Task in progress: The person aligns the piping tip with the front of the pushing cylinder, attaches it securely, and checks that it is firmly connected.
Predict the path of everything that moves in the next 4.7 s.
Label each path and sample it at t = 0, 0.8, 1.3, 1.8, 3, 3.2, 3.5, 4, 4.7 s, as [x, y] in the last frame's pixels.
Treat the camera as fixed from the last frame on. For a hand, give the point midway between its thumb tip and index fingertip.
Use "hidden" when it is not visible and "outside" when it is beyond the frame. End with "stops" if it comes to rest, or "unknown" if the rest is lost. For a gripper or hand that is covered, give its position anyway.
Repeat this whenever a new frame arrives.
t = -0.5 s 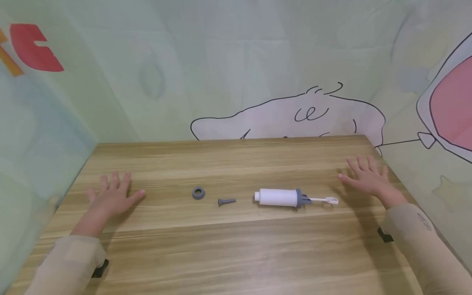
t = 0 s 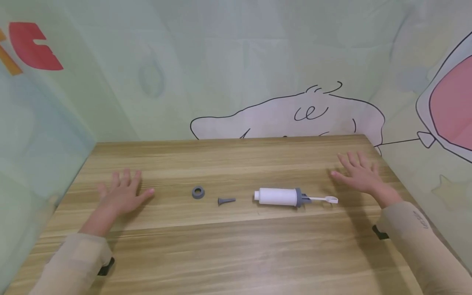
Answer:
left hand: [140, 178] [156, 177] [170, 180] [183, 186] [195, 190] [195, 191] [195, 190] [192, 190] [191, 190]
right hand: [325, 162] [298, 161] [273, 169] [249, 182] [222, 196] [221, 197] [217, 198] [212, 200] [212, 202]

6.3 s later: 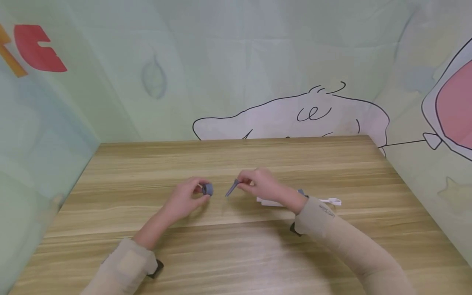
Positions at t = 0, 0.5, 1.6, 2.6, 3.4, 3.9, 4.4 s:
gray coupler ring: [208, 189] [210, 187] [223, 189] [226, 190] [226, 191] stops
gray piping tip: [232, 188] [234, 180] [228, 187] [219, 195] [216, 195] stops
left hand: [202, 190] [204, 188] [217, 190] [220, 191] stops
right hand: [229, 186] [231, 181] [224, 189] [221, 194] [220, 197] [225, 194] [234, 191]

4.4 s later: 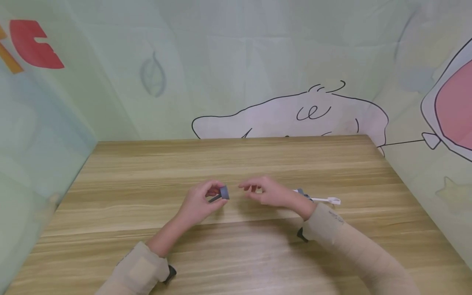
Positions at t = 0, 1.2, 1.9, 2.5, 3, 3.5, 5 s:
gray coupler ring: [224, 193] [225, 194] [226, 194] [228, 195] [234, 196] [236, 197] [237, 199]
gray piping tip: [216, 197] [218, 199] [219, 199] [220, 199] [225, 201] [227, 201] [229, 200]
white piping cylinder with plunger: [294, 193] [294, 193] [288, 191] [283, 189] [279, 189] [272, 190] [271, 192]
left hand: [218, 193] [218, 195] [219, 195] [222, 196] [226, 198] [229, 198] [229, 200]
right hand: [233, 190] [257, 193] unknown

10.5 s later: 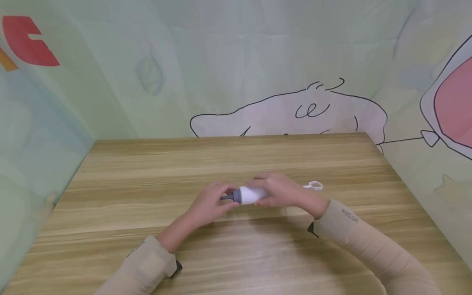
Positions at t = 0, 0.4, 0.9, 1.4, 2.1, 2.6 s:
gray coupler ring: [237, 196] [236, 194] [237, 196] [237, 196] [236, 193] [234, 185]
gray piping tip: [229, 197] [228, 197] [229, 197] [229, 198] [228, 195] [227, 187]
white piping cylinder with plunger: [265, 193] [264, 193] [265, 194] [265, 195] [263, 190] [258, 184]
left hand: [230, 196] [231, 194] [231, 196] [231, 197] [230, 194] [226, 185]
right hand: [241, 195] [241, 194] [241, 195] [241, 196] [240, 192] [237, 186]

